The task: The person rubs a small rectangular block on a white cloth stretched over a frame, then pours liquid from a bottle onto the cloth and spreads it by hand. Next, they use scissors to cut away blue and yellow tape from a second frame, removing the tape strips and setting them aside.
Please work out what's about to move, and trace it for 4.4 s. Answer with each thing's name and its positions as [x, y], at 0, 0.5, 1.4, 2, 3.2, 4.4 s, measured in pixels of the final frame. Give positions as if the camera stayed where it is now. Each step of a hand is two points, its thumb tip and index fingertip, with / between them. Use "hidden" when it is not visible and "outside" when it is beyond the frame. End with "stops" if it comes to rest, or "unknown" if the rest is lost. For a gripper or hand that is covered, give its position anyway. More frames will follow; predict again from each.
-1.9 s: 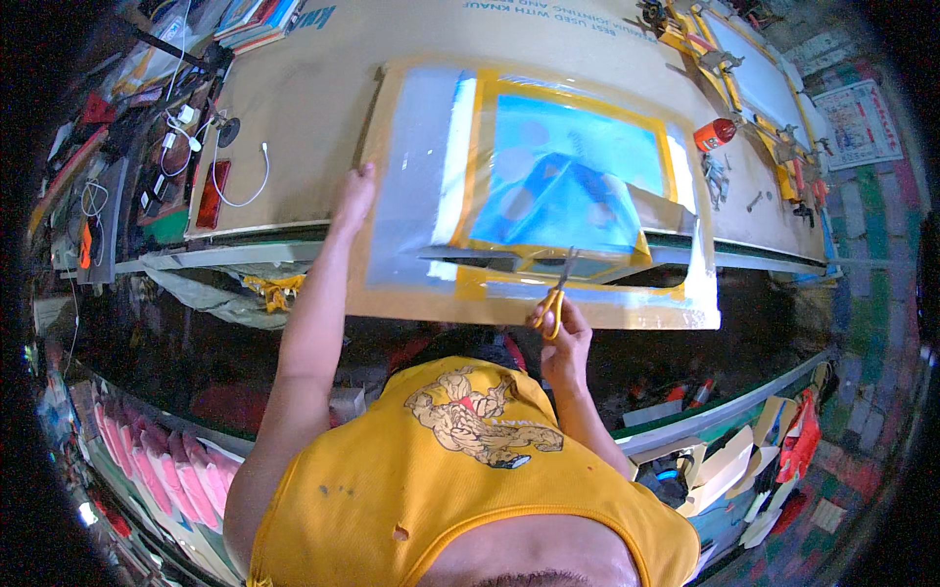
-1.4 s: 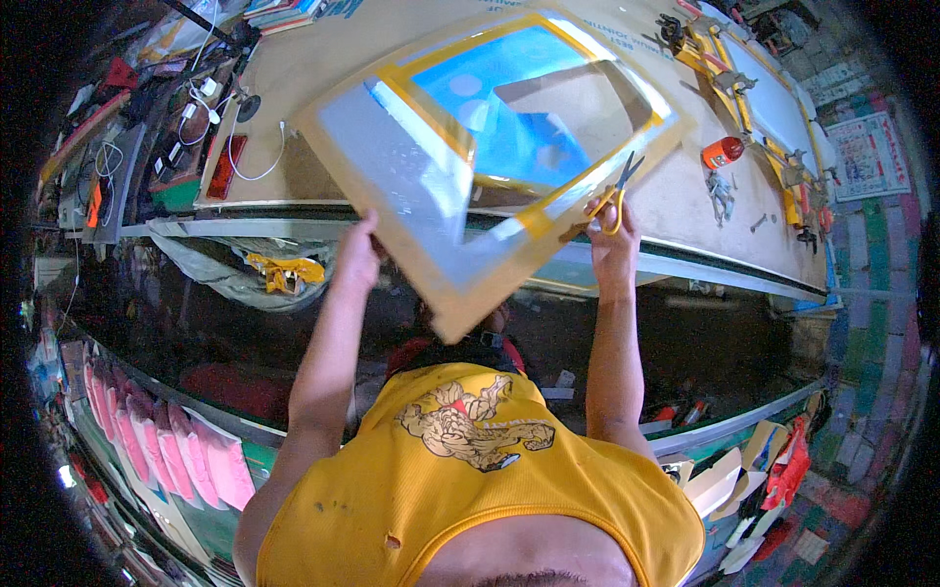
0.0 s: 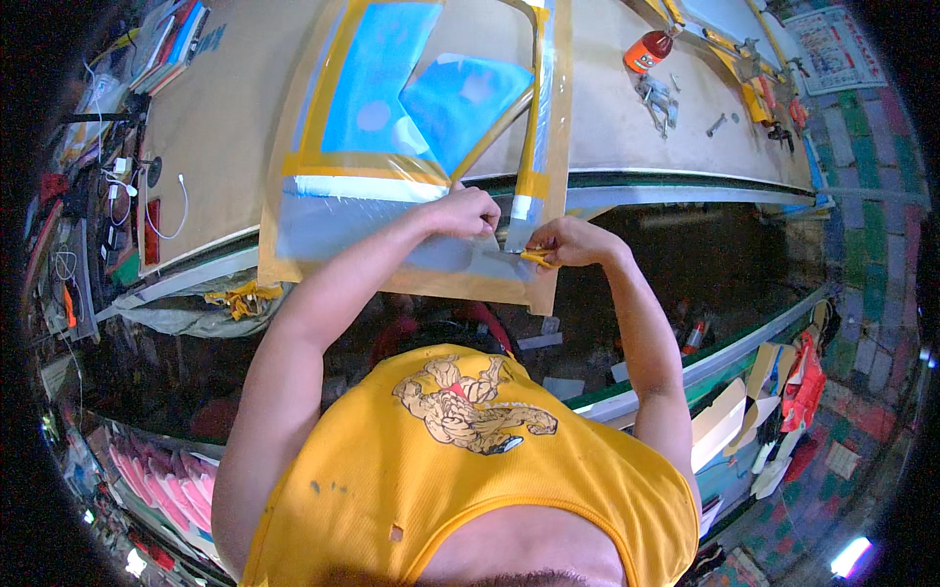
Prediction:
wooden screen frame with yellow tape: [423, 129] [423, 129] [423, 129] [423, 129] [398, 162] [398, 135]
yellow-handled scissors: [532, 257] [518, 257] [468, 260] hidden [508, 263] [582, 239]
blue screen mesh with yellow tape: [411, 106] [418, 107] [426, 117] [434, 122] [396, 134] [380, 159]
left hand: [484, 233]/[484, 234] [501, 231]/[500, 227] [521, 195]/[524, 197] [570, 168]/[572, 174] [318, 204]/[311, 199] [504, 204]/[520, 198]
right hand: [545, 264]/[529, 250] [527, 271]/[519, 256] [473, 266]/[467, 254] [428, 271]/[416, 248] [496, 278]/[504, 253] [590, 254]/[581, 235]

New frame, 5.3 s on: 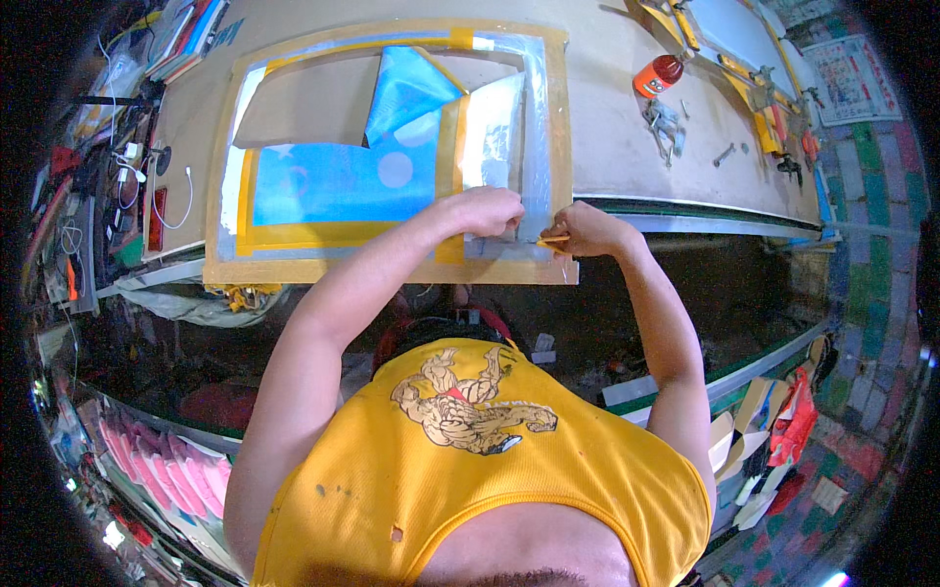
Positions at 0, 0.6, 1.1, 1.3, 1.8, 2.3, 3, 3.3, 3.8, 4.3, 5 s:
wooden screen frame with yellow tape: [394, 147] [394, 147] [394, 147] [394, 147] [394, 147] [364, 170] [353, 153] [370, 157] stops
yellow-handled scissors: [549, 239] [486, 240] [416, 253] [388, 259] [426, 277] [459, 258] [501, 199] [539, 225] [472, 196] [462, 215] [469, 225]
blue screen mesh with yellow tape: [385, 169] [394, 171] [436, 108] [441, 145] [426, 178] [406, 184] [421, 153] [436, 149] [435, 137] [428, 131] [433, 137]
left hand: [503, 227]/[507, 225] [530, 192]/[531, 198] [584, 95]/[595, 83] [435, 145]/[447, 116] [346, 213]/[341, 190] [301, 190]/[297, 190] [369, 229]/[369, 237] [400, 220]/[400, 206] [447, 221]/[448, 222] [454, 226]/[452, 221] [453, 230]/[451, 224]
right hand: [556, 255]/[539, 241] [494, 251]/[477, 239] [359, 266]/[345, 245] [398, 270]/[390, 260] [430, 290]/[424, 267] [441, 277]/[452, 253] [498, 212]/[497, 190] [543, 235]/[531, 217] [494, 171]/[485, 172] [474, 187]/[471, 186] [483, 208]/[481, 209]

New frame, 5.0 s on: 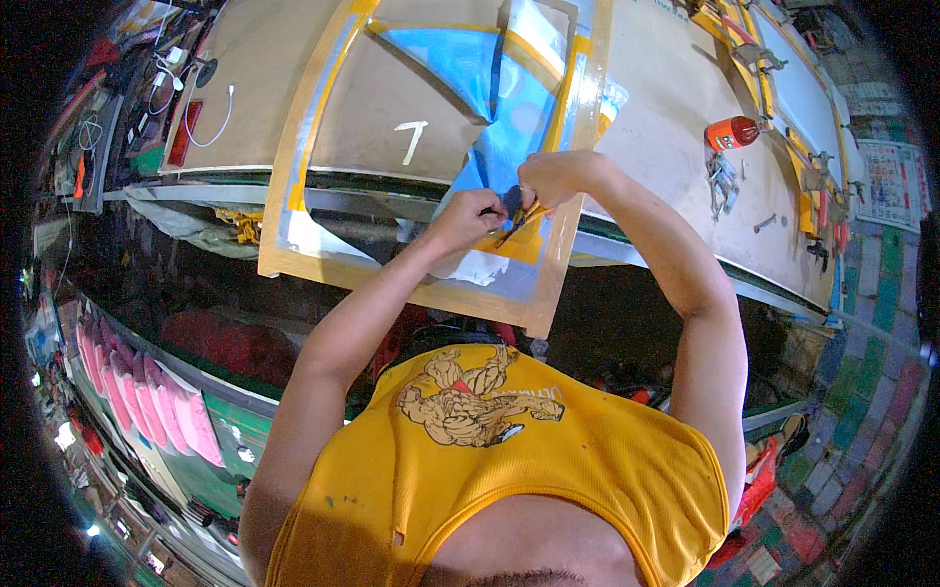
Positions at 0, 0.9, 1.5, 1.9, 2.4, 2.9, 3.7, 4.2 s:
yellow-handled scissors: [520, 223] [518, 244] [548, 252] [535, 259] [521, 253] [468, 253] [414, 261] [455, 227]
blue screen mesh with yellow tape: [507, 125] [515, 138] [496, 147] [496, 144] [496, 139] [501, 137] [426, 112] [350, 172]
left hand: [501, 223]/[501, 216] [506, 229]/[503, 226] [471, 232]/[488, 221] [458, 245]/[488, 229] [471, 226]/[481, 216] [478, 209]/[491, 210] [364, 103]/[360, 88] [306, 224]/[264, 190]
right hand: [538, 211]/[536, 211] [538, 253]/[517, 242] [569, 272]/[559, 248] [548, 286]/[535, 256] [534, 278]/[524, 250] [477, 273]/[463, 256] [421, 277]/[418, 251] [444, 236]/[447, 219]

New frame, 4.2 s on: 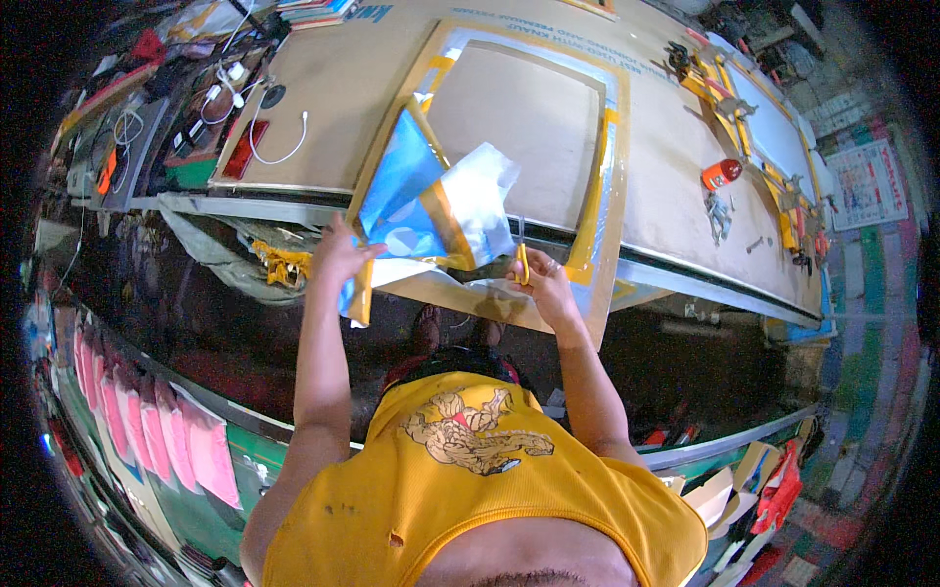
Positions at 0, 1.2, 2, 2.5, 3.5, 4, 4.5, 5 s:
yellow-handled scissors: [523, 258] [379, 269] [305, 229] [239, 222] [273, 210] [326, 166] [319, 152] [312, 152]
blue screen mesh with yellow tape: [426, 208] [375, 254] [312, 283] [260, 255] [266, 297] [253, 254] stops
left hand: [381, 252]/[336, 216] [375, 265]/[369, 244] [259, 271]/[258, 264] [234, 245]/[221, 233] [245, 263]/[247, 263] [265, 238]/[270, 242] [267, 222]/[271, 228] [259, 203]/[263, 208]
right hand: [516, 265]/[514, 253] [379, 277]/[380, 255] [323, 235]/[328, 225] [258, 228]/[267, 222] [288, 214]/[302, 208] [339, 169]/[347, 173] [333, 164]/[338, 160] [325, 165]/[335, 151]

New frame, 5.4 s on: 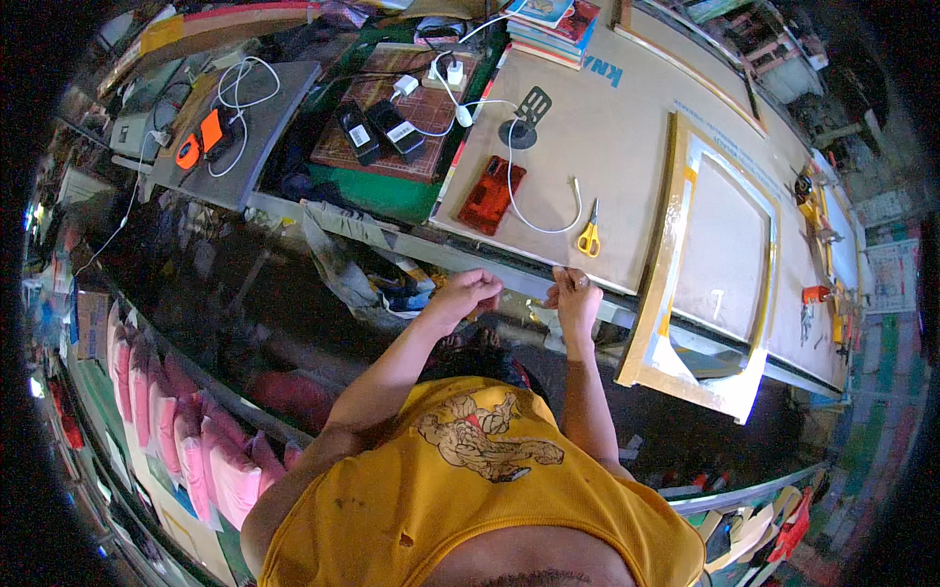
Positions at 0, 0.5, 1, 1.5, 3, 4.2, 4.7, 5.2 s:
yellow-handled scissors: [590, 233] [590, 233] [590, 233] [590, 233] [590, 233] [707, 359] [731, 375] [727, 371]
left hand: [498, 285]/[500, 290] [480, 315]/[483, 318] [478, 311]/[482, 315] [561, 328]/[561, 332] [605, 314]/[601, 303] [671, 365]/[669, 366] [694, 365]/[689, 371] [704, 371]/[708, 358]
right hand: [556, 268]/[555, 274] [523, 299]/[520, 312] [501, 315]/[504, 307] [576, 342]/[581, 334] [676, 361]/[687, 362] [674, 364]/[673, 356] [704, 376]/[717, 362] [685, 374]/[707, 348]

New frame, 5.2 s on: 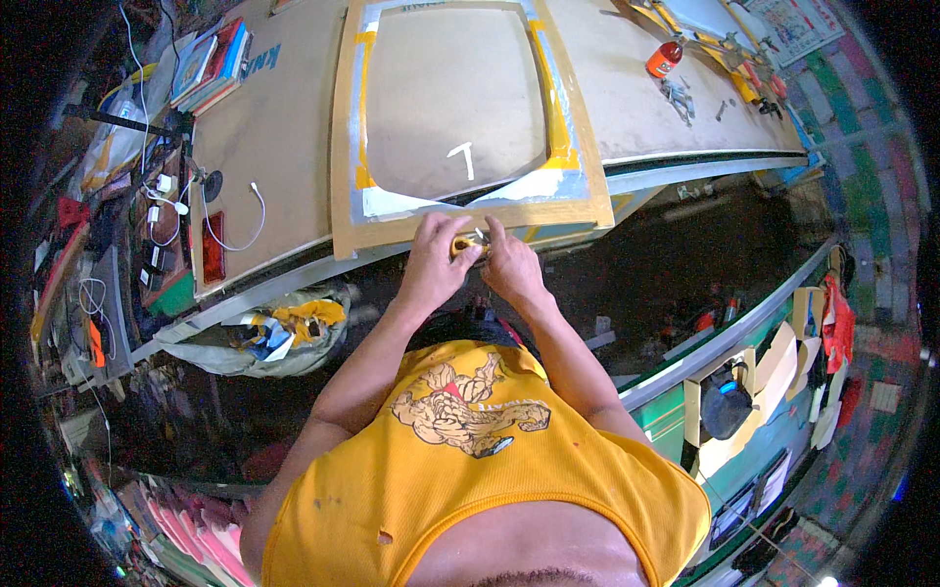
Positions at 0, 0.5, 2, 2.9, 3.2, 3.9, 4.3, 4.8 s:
yellow-handled scissors: [470, 242] [463, 238] [459, 195] [456, 202] [461, 206] [457, 208] [481, 243] [505, 225]
left hand: [474, 252]/[471, 235] [441, 235]/[435, 233] [467, 210]/[463, 209] [466, 211]/[461, 211] [466, 211]/[463, 211] stops
right hand: [484, 261]/[493, 216] [480, 256]/[499, 222] [476, 216]/[490, 226] [480, 233]/[485, 235] [481, 233]/[486, 239] [481, 241]/[485, 244] [501, 266]/[505, 268] [507, 246]/[515, 243]

